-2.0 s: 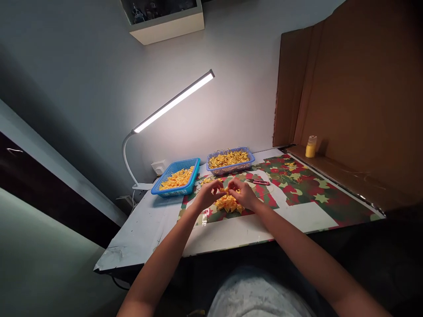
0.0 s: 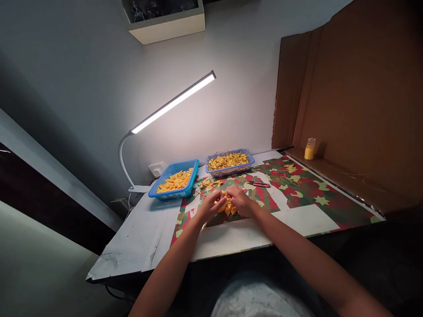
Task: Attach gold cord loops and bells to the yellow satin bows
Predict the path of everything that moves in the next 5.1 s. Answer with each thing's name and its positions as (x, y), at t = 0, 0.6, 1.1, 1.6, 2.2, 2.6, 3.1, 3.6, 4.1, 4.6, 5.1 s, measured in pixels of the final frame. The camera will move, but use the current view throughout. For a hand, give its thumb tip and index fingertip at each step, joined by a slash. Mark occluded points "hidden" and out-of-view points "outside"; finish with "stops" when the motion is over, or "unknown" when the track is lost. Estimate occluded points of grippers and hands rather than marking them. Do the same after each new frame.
yellow satin bow: hidden hidden (221, 181) (228, 192) (227, 192) (226, 194) (226, 193) hidden hidden hidden hidden
left hand: (226, 198)/(221, 204) (223, 178)/(222, 176) (218, 178)/(220, 180) (226, 191)/(226, 191) (225, 193)/(223, 196) (225, 192)/(221, 196) (226, 197)/(221, 198) (216, 198)/(212, 197) (209, 190)/(209, 189) (206, 185)/(208, 187) (212, 180)/(209, 176)
right hand: (230, 198)/(231, 201) (235, 187)/(236, 189) (231, 185)/(230, 180) (231, 189)/(228, 191) (230, 193)/(231, 195) stops

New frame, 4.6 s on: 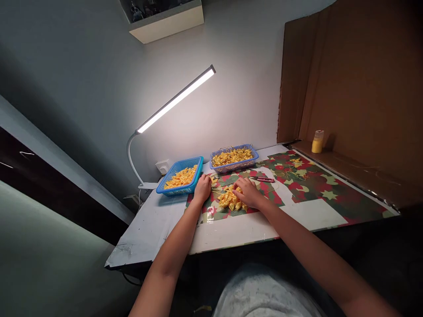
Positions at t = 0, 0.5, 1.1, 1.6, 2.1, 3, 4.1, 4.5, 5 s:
yellow satin bow: hidden hidden (210, 168) (226, 179) (228, 183) (232, 186) (231, 187) (231, 189) (232, 191)
left hand: (210, 181)/(212, 182) (216, 176)/(213, 172) (211, 166)/(210, 165) (224, 180)/(221, 176) (229, 184)/(226, 178) (229, 188)/(231, 188) (231, 189)/(229, 192) stops
right hand: (234, 190)/(234, 191) (234, 190)/(234, 191) (232, 186)/(232, 183) (232, 181)/(233, 182) (233, 185)/(233, 188) (233, 181)/(235, 189) (234, 190)/(233, 191) (233, 188)/(235, 193) (235, 189)/(238, 192)

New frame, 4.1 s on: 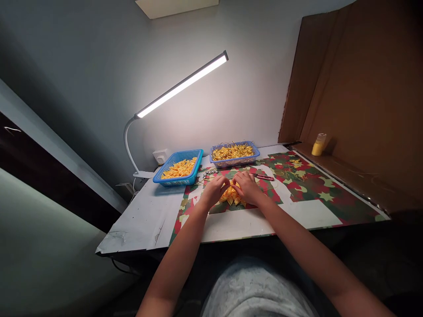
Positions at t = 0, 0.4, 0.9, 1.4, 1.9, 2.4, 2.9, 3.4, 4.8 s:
left hand: (231, 184)/(229, 187) (232, 185)/(227, 190) (233, 183)/(227, 189) (226, 182)/(221, 177) (226, 180)/(222, 176) (228, 180)/(228, 181) (228, 184)/(228, 183) (228, 187)/(230, 186) (230, 186)/(228, 189)

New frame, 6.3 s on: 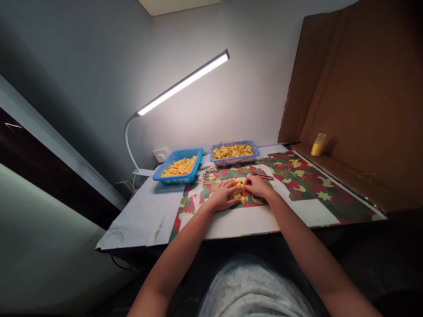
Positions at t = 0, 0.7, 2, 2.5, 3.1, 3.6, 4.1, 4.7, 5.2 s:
pile of yellow satin bows: (237, 190) (215, 183) (210, 185) stops
left hand: (241, 201)/(244, 190) (237, 190)/(242, 180) (190, 190)/(191, 196) (193, 193)/(192, 196) (191, 190)/(190, 190) (188, 186)/(190, 188) (183, 163)/(184, 162) (197, 179)/(195, 181) (197, 186)/(196, 189)
right hand: (245, 186)/(246, 187) (244, 199)/(247, 199) (241, 187)/(241, 189) (237, 197)/(238, 196) (200, 172)/(201, 168) (199, 165)/(201, 163) (211, 144)/(212, 148) (220, 174)/(222, 171) (222, 178)/(225, 174)

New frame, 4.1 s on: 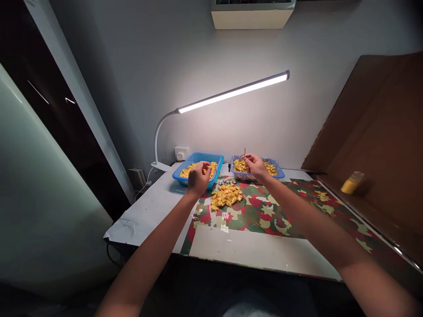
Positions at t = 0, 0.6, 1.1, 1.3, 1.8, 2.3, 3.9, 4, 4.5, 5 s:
bunch of gold cord loops: (245, 157) hidden hidden hidden hidden hidden hidden hidden (264, 179) (268, 179)
left hand: (210, 168)/(211, 167) (216, 187)/(214, 188) (214, 194)/(212, 196) (213, 191)/(212, 196) (212, 213)/(208, 212) (200, 198)/(199, 203) (231, 190)/(234, 187) (238, 192)/(241, 191) (236, 173)/(233, 170) unknown
right hand: (243, 156)/(241, 159) (240, 187)/(241, 185) (240, 191)/(243, 188) (240, 186)/(243, 183) (220, 194)/(214, 186) (227, 177)/(224, 177) (245, 189)/(242, 190) (245, 192)/(240, 192) (264, 180)/(265, 186) (260, 176)/(262, 175)

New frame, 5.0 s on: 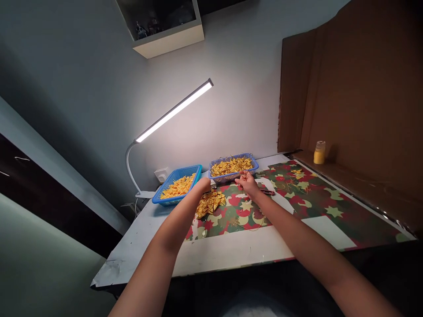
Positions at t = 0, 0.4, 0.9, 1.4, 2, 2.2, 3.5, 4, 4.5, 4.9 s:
bunch of gold cord loops: (243, 175) (242, 177) (241, 178) (237, 181) (213, 171) (212, 168) (235, 176) (237, 180) (242, 179) (248, 173)
right hand: (234, 175)/(236, 173) (234, 176)/(231, 177) (233, 174)/(230, 175) (228, 179)/(226, 177) (234, 178)/(231, 178) (235, 180)/(230, 181) (232, 175)/(229, 174) (237, 174)/(233, 176) (243, 172)/(238, 175) (248, 166)/(246, 173)

